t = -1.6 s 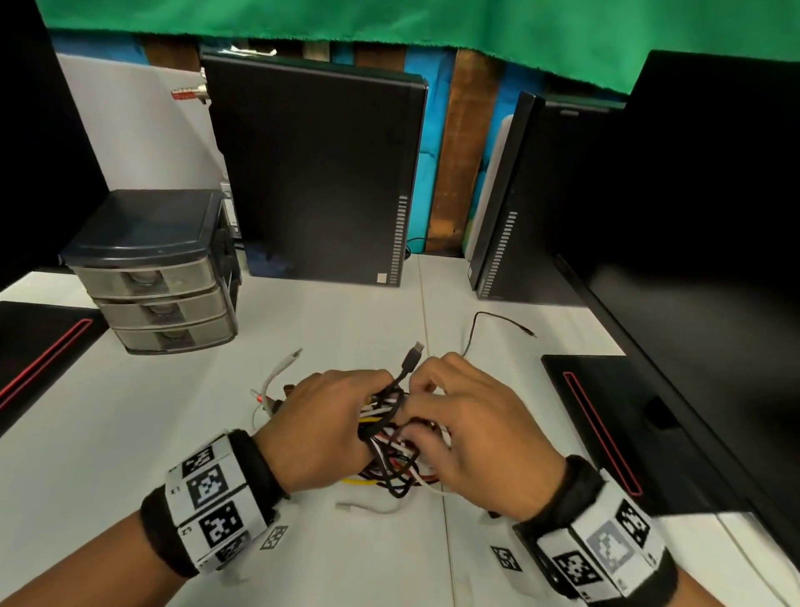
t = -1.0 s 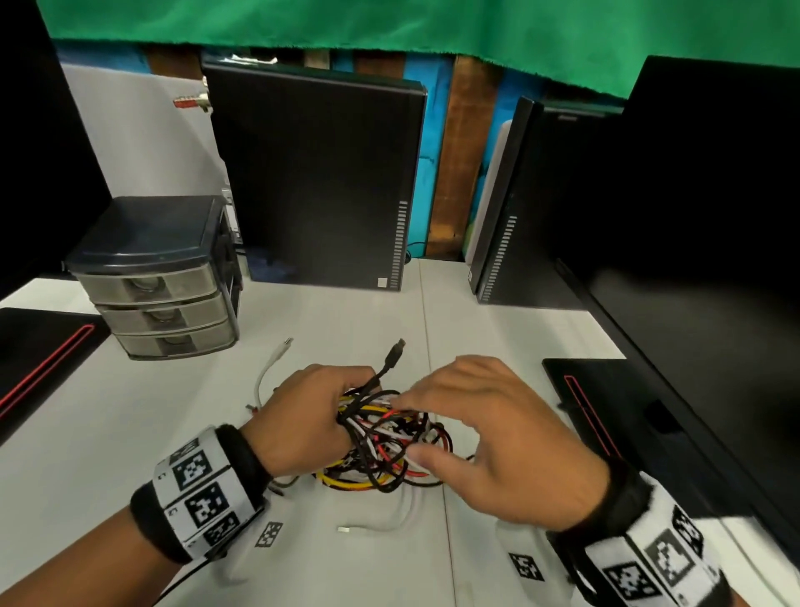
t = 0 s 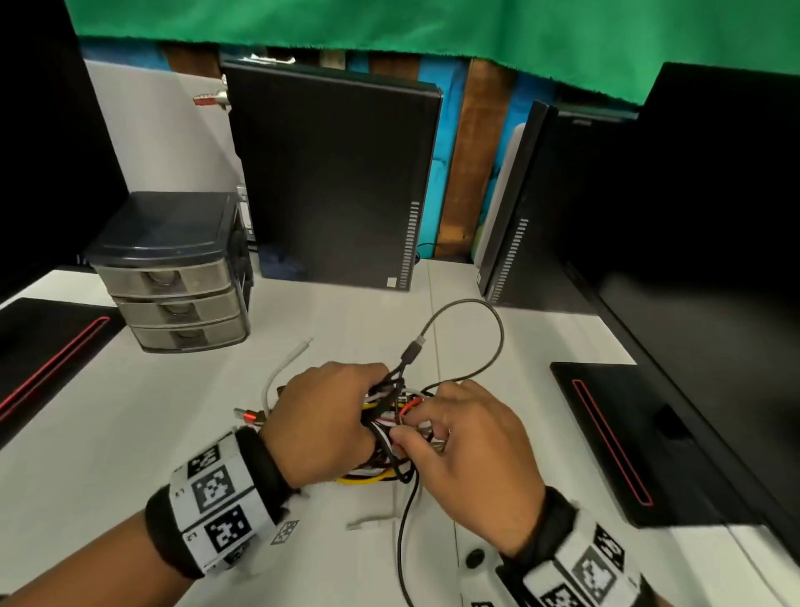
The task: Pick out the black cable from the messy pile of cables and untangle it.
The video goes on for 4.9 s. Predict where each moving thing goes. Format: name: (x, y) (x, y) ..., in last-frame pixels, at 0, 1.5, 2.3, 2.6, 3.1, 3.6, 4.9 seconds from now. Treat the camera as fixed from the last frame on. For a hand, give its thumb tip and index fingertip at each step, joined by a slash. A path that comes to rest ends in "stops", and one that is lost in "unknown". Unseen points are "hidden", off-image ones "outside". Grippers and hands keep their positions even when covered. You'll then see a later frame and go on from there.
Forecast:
tangled bundle of multicolored cables: (379, 434) (361, 442) (376, 439) (385, 450) (398, 457) (374, 402) (352, 345)
thin black cable: (481, 365) (432, 310) (457, 352) (460, 367) hidden hidden (433, 459)
left hand: (384, 422)/(382, 406) (364, 400)/(347, 412) (359, 430)/(390, 390) (358, 429)/(396, 398) (393, 381)/(403, 396) (389, 357)/(403, 356) (369, 316)/(357, 324)
right hand: (393, 433)/(400, 436) (497, 334)/(499, 329) (473, 359)/(456, 348) (469, 366)/(455, 367) (440, 395)/(423, 392) (400, 393)/(408, 414) (403, 382)/(396, 418)

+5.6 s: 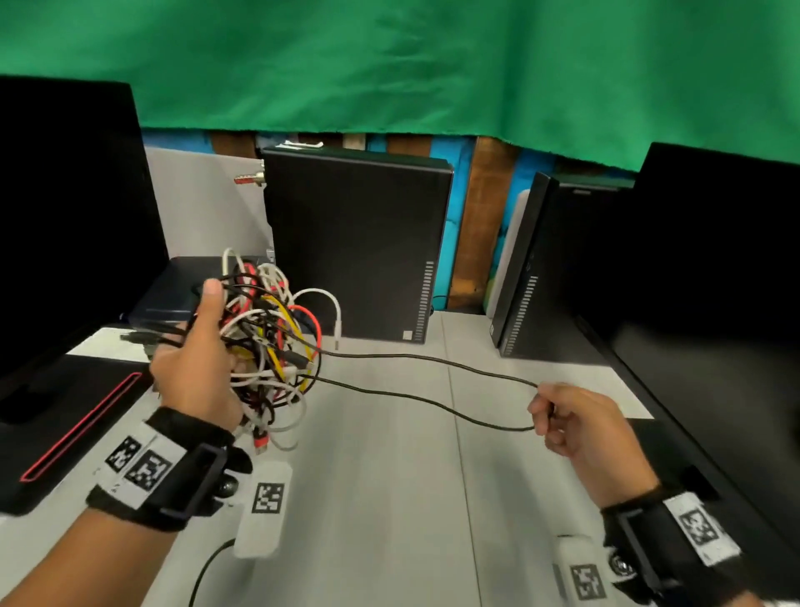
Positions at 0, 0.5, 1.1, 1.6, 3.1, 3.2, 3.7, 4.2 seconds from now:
tangled bundle of multicolored cables: (262, 344) (406, 428) (352, 406) (281, 362) (360, 397) (353, 396) (400, 461) (301, 386)
thin black cable: (481, 400) (458, 551) (458, 484) (491, 563) (554, 444) (554, 445) outside (492, 387)
left hand: (214, 279)/(216, 302) (423, 399)/(403, 398) (343, 349)/(337, 363) (234, 302)/(237, 320) (338, 353)/(401, 364) (314, 356)/(374, 370) (391, 418)/(398, 422) (278, 329)/(307, 330)
right hand: (539, 390)/(528, 412) (428, 468)/(436, 490) (450, 490)/(474, 518) (547, 391)/(554, 391) (415, 476)/(433, 463) (435, 476)/(444, 462) (486, 415)/(475, 426) (620, 350)/(605, 357)

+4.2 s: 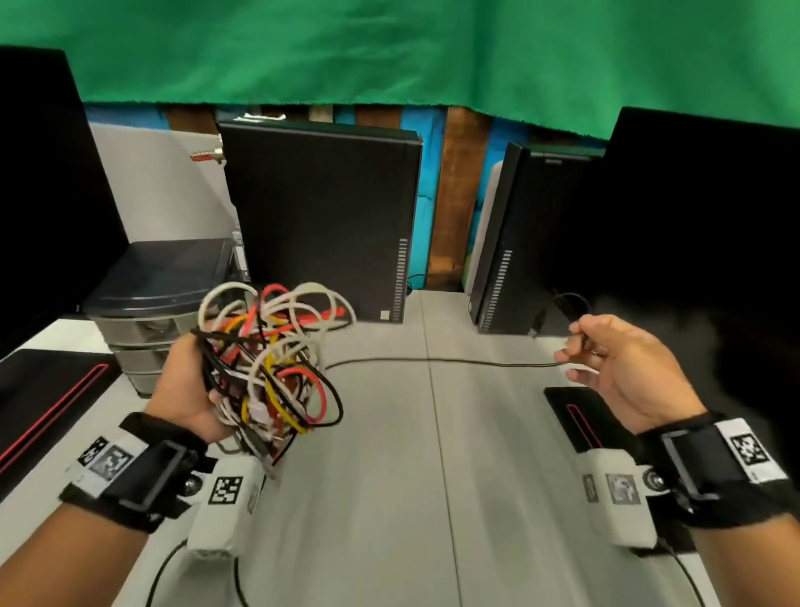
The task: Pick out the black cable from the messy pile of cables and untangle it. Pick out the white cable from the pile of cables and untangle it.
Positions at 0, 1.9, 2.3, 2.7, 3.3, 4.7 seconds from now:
tangled bundle of multicolored cables: (266, 369) (187, 322) (213, 326) (188, 318) (349, 412) (377, 414)
thin black cable: (462, 362) (423, 292) (351, 417) (386, 404) (472, 378) (472, 378)
left hand: (239, 312)/(270, 311) (127, 325)/(132, 331) (157, 328)/(162, 340) (126, 319)/(127, 340) (307, 351)/(320, 383) (389, 421)/(393, 417)
right hand: (586, 319)/(571, 326) (574, 170)/(559, 177) (319, 353)/(328, 337) (375, 341)/(379, 366) (370, 432)/(384, 380) (420, 397)/(401, 372)

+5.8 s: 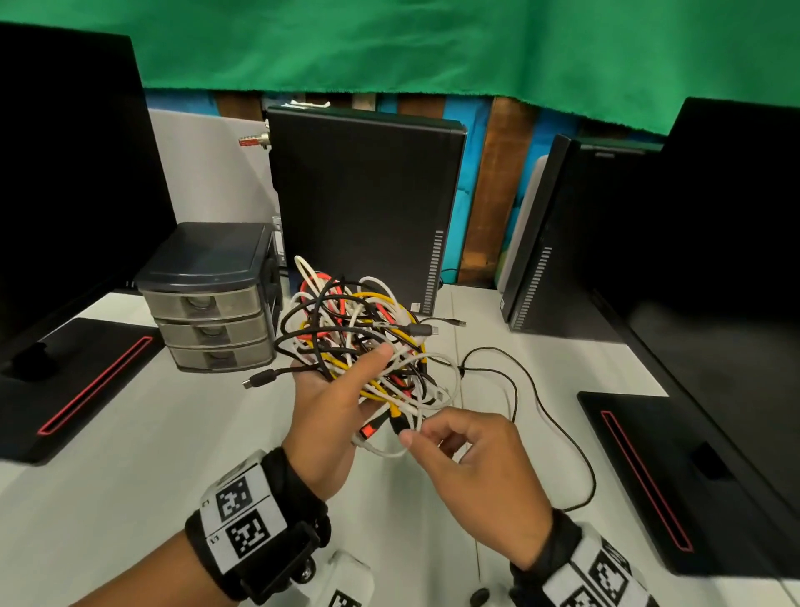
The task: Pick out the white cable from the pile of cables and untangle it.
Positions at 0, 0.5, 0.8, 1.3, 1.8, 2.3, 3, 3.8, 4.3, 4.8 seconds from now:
tangled bundle of multicolored cables: (360, 350) (373, 342) (369, 337) (394, 351) (398, 358) (401, 367) (395, 370) (399, 366) (408, 381) (421, 426)
white cable: (419, 426) (437, 451) (431, 438) (456, 412) (448, 428) (454, 416) (455, 408) (431, 398) (431, 436) hidden
left hand: (386, 354)/(366, 329) (401, 367)/(404, 364) (387, 362)/(403, 351) (405, 394)/(410, 362) (406, 398)/(415, 370) (411, 393)/(421, 368) (401, 389)/(414, 370) (399, 414)/(429, 381) (424, 395)/(444, 390) (422, 367)/(455, 374)
right hand: (401, 435)/(416, 457) (428, 407)/(423, 430) (427, 408)/(425, 415) (469, 371)/(454, 379) (438, 406)/(440, 380) (458, 393)/(456, 387) (456, 388)/(456, 384) (439, 400)/(437, 397) (431, 408)/(433, 423) (459, 396)/(435, 388)

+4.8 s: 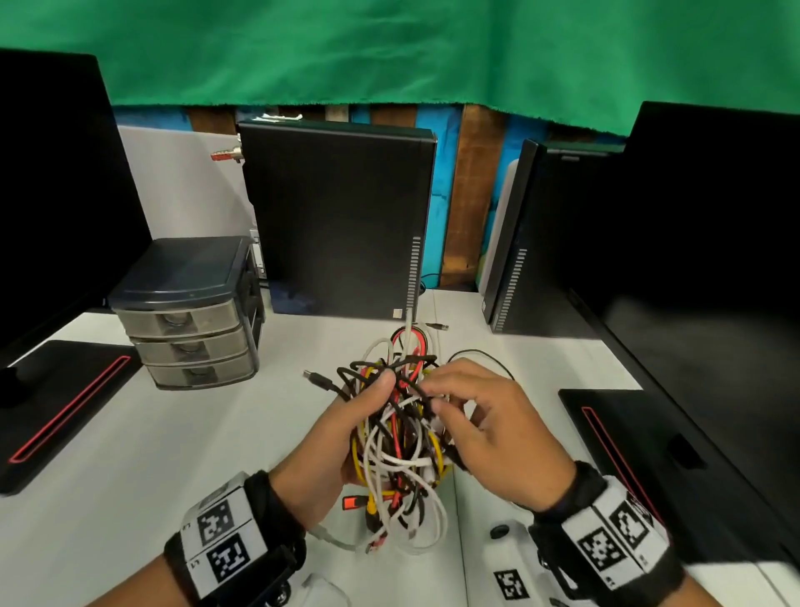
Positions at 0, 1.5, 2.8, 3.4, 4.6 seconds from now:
tangled bundle of multicolored cables: (398, 432) (375, 403) (363, 379) (366, 375) (275, 317)
white cable: hidden (452, 378) (423, 436) (427, 437) (406, 518)
left hand: (394, 373)/(430, 379) (345, 374)/(387, 380) (324, 374)/(385, 360) (337, 372)/(388, 351) (241, 315)/(288, 281)
right hand: (435, 401)/(411, 393) (463, 365)/(459, 367) (392, 423)/(401, 424) (404, 439)/(403, 425) (452, 427)/(456, 441)

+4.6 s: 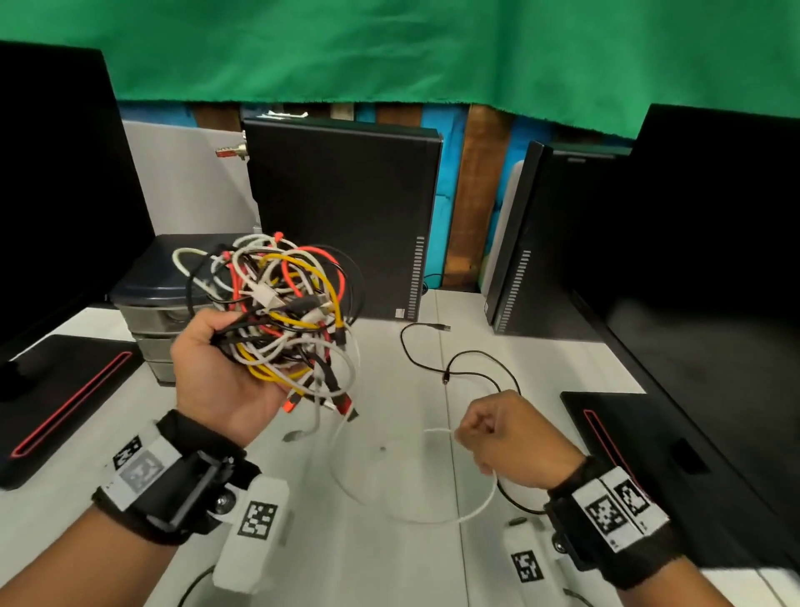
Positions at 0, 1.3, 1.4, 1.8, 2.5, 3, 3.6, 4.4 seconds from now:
tangled bundle of multicolored cables: (278, 315) (351, 366) (349, 366) (369, 405) (402, 464) (395, 459) (368, 433) (379, 434)
white cable: (406, 519) (416, 473) (425, 468) (448, 491) (475, 353) (479, 309) (559, 334) (497, 345)
left hand: (244, 312)/(291, 279) (317, 369)/(365, 330) (319, 370)/(363, 327) (340, 399)/(388, 368) (378, 458)/(419, 439) (378, 449)/(413, 437) (351, 437)/(385, 425) (366, 434)/(388, 411)
right hand: (454, 429)/(457, 442) (409, 441)/(403, 452) (412, 435)/(406, 448) (425, 452)/(434, 468) (490, 350)/(490, 358) (487, 359)/(487, 317) (658, 300)/(667, 303) (466, 368)/(462, 379)

